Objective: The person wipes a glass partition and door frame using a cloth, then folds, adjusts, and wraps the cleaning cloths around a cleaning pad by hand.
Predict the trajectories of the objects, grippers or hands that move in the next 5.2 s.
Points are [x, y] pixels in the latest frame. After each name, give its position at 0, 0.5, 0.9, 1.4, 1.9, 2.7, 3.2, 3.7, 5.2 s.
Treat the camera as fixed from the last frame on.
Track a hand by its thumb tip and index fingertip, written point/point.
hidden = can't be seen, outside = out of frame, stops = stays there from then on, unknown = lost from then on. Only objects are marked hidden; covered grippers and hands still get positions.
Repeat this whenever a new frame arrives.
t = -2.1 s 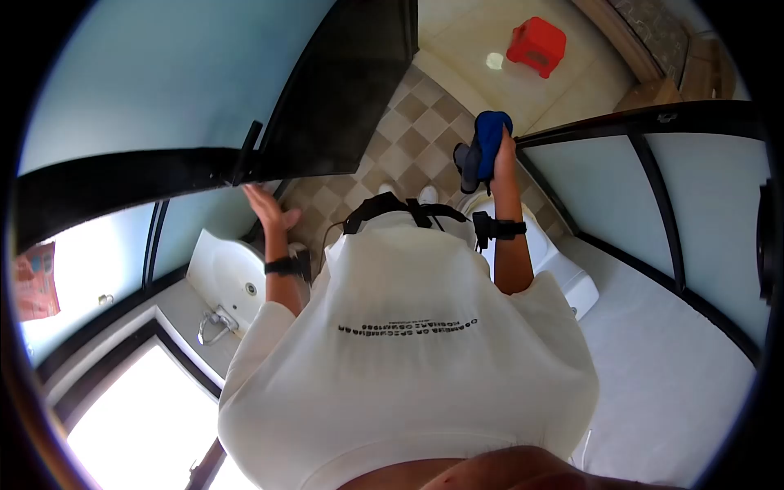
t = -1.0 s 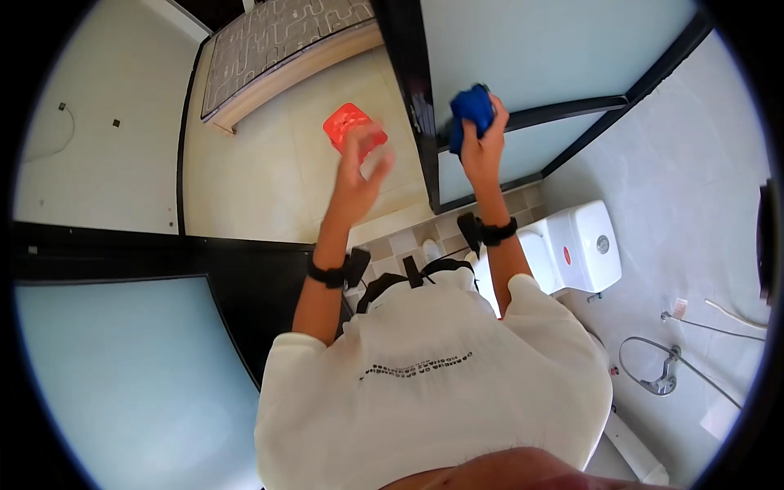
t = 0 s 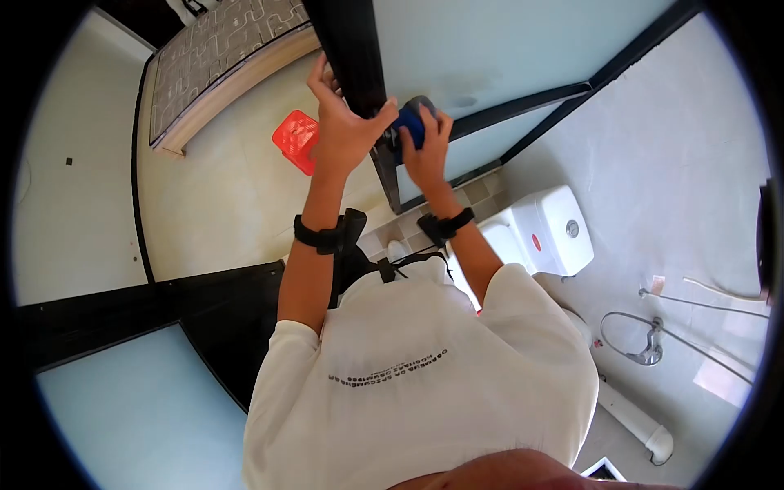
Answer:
blue and gray cleaning cloth: [413, 122] [470, 72] [476, 91] [461, 78] [461, 46] [445, 84] [554, 39] [457, 87] [398, 156]
left hand: [395, 98]/[332, 52] [403, 100]/[336, 54] [403, 98]/[335, 47] [402, 105]/[354, 62] [391, 97]/[342, 62] [403, 110]/[349, 61] [392, 104]/[347, 66] [394, 103]/[348, 69] [363, 102]/[384, 50]
right hand: [408, 125]/[427, 99] [440, 95]/[446, 67] [494, 73]/[529, 56] [460, 64]/[492, 44] [464, 42]/[481, 2] [422, 85]/[450, 59] [563, 17]/[593, 16] [432, 91]/[465, 69] [409, 162]/[419, 140]

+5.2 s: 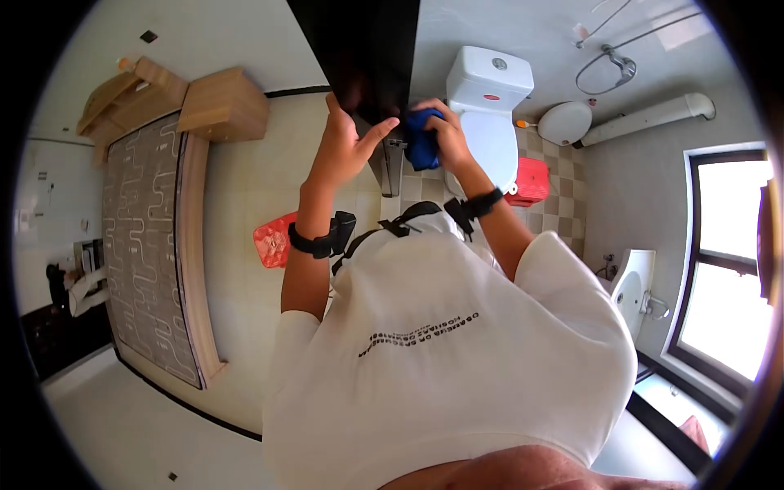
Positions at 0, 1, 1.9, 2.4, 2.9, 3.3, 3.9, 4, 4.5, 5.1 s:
blue and gray cleaning cloth: [423, 135] [432, 96] [371, 143] [268, 42] [322, 73] [350, 91] [378, 110] [378, 113] [322, 20] [369, 28]
left hand: [399, 120]/[356, 81] [363, 111]/[349, 82] [333, 232]/[325, 120] [211, 41]/[241, 16] [344, 84]/[359, 80] [324, 31]/outside [385, 115]/[378, 102] [378, 116]/[380, 106] [337, 33]/[336, 0] [379, 26]/[386, 8]
right hand: [434, 130]/[420, 113] [433, 45]/[433, 26] [330, 177]/[300, 180] [370, 88]/[431, 58] [362, 75]/[409, 55] [391, 72]/[424, 49] [422, 73]/[465, 70] [411, 83]/[447, 70] [387, 87]/[422, 63] [459, 115]/[507, 139]

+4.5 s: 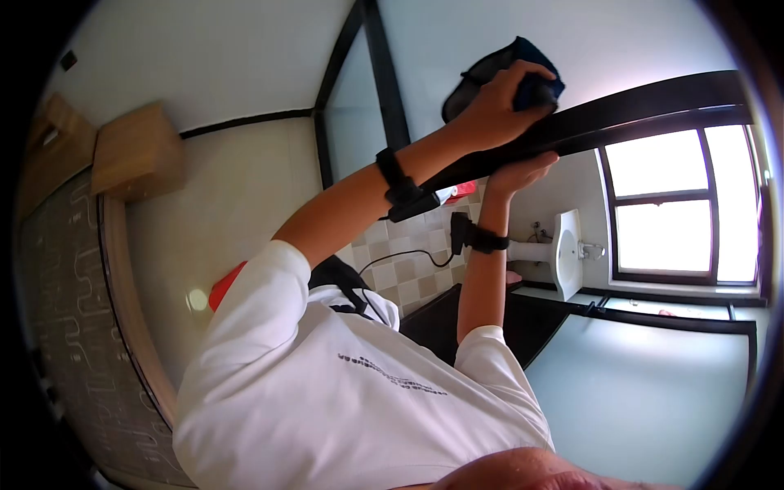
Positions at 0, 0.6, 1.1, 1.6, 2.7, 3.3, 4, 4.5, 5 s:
blue and gray cleaning cloth: [514, 80] [448, 67] [412, 119] [393, 62] [393, 61] [410, 128] [399, 79] [380, 19] [390, 71]
left hand: [549, 110]/[544, 76] [462, 70]/[465, 52] [408, 149]/[424, 138] [397, 82]/[407, 71] [391, 74]/[402, 64] [407, 150]/[426, 145] [398, 85]/[411, 77] [379, 14]/[383, 5] [379, 73]/[399, 67]
right hand: [559, 156]/[540, 127] [529, 158]/[563, 175] [547, 165]/[570, 176] [353, 97]/[356, 88] [377, 79]/[401, 67] [392, 147]/[411, 150] [377, 80]/[394, 82] [372, 21]/[380, 18] [392, 94]/[402, 88]

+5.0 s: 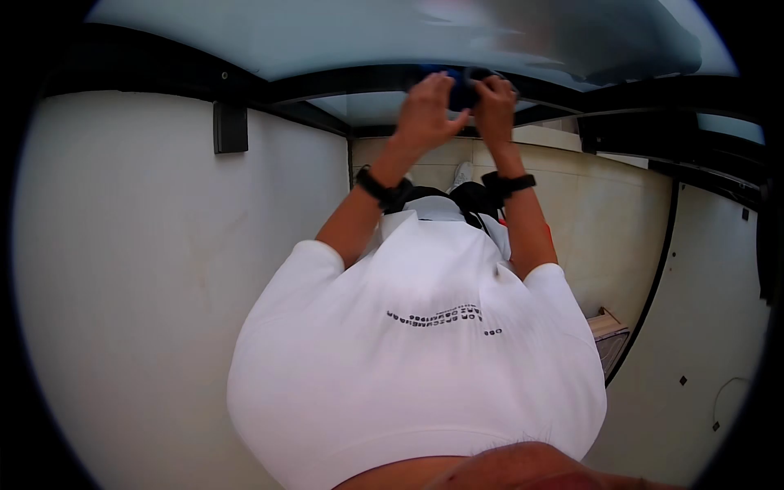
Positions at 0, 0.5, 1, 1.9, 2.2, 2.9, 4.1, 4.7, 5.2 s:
blue and gray cleaning cloth: [458, 87] [466, 92] [382, 86] [627, 219] [653, 206] [704, 207] [735, 185] [749, 203] [736, 197]
left hand: [476, 109]/[465, 78] [435, 102]/[434, 74] [373, 75]/[364, 71] [624, 215]/[633, 206] [656, 198]/[664, 188] [652, 167]/[642, 166] [695, 202]/[693, 202] [744, 200]/[746, 199] [733, 197]/[733, 196]
right hand: [495, 94]/[486, 79] [476, 89]/[473, 78] [408, 96]/[403, 89] [633, 218]/[630, 206] [660, 207]/[656, 204] [708, 205]/[706, 205] [733, 193]/[733, 191] [750, 201]/[751, 206] [734, 194]/[737, 199]

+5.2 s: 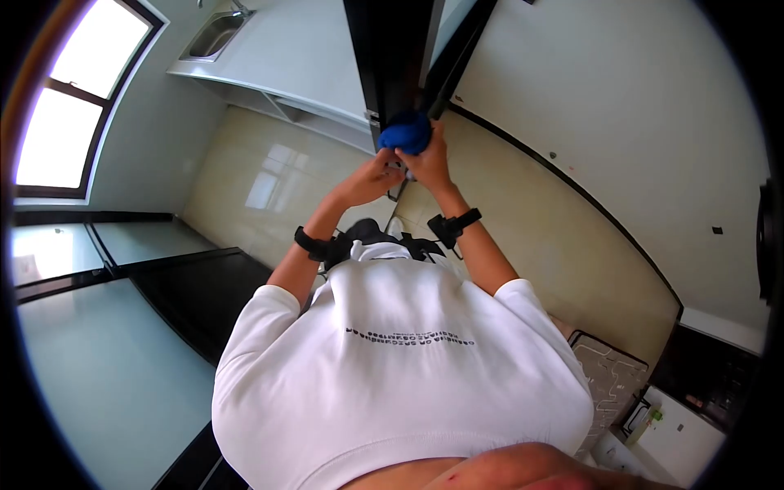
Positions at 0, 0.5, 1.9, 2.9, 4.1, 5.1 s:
blue and gray cleaning cloth: [405, 135] [400, 109] [394, 148] [382, 124] [380, 135] [358, 174]
left hand: [397, 172]/[400, 150] [104, 153]/[138, 72] [178, 74]/[211, 78] [356, 136]/[378, 113] [367, 122]/[377, 107] [339, 147]/[365, 116]
right hand: [391, 149]/[418, 120] [385, 120]/[427, 61] [394, 146]/[424, 135] [379, 106]/[432, 107] [373, 135]/[398, 126] [403, 182]/[429, 190]

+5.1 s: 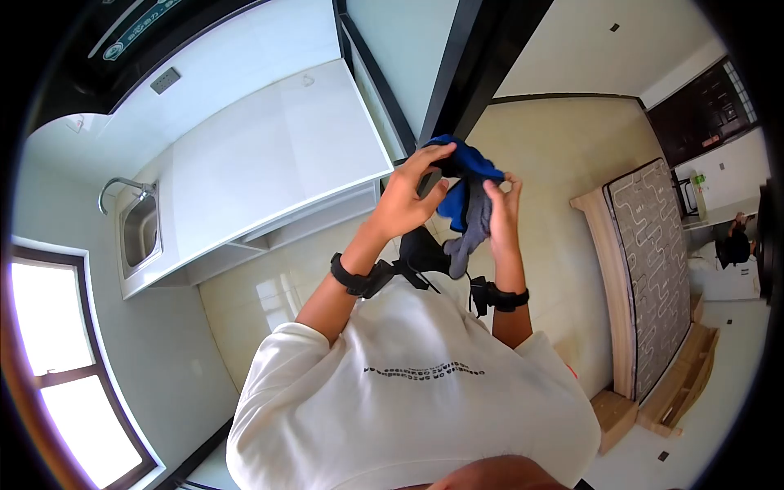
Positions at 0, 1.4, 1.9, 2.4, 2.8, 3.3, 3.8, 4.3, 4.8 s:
blue and gray cleaning cloth: [466, 194] [436, 140] [530, 25] [488, 17] hidden hidden hidden outside [466, 105]
left hand: [446, 180]/[453, 137] [403, 125]/[397, 115] [478, 47]/[478, 22] [448, 109]/[439, 33] unknown
right hand: [495, 172]/[507, 165] [442, 125]/[471, 126] [538, 22]/outside outside unknown

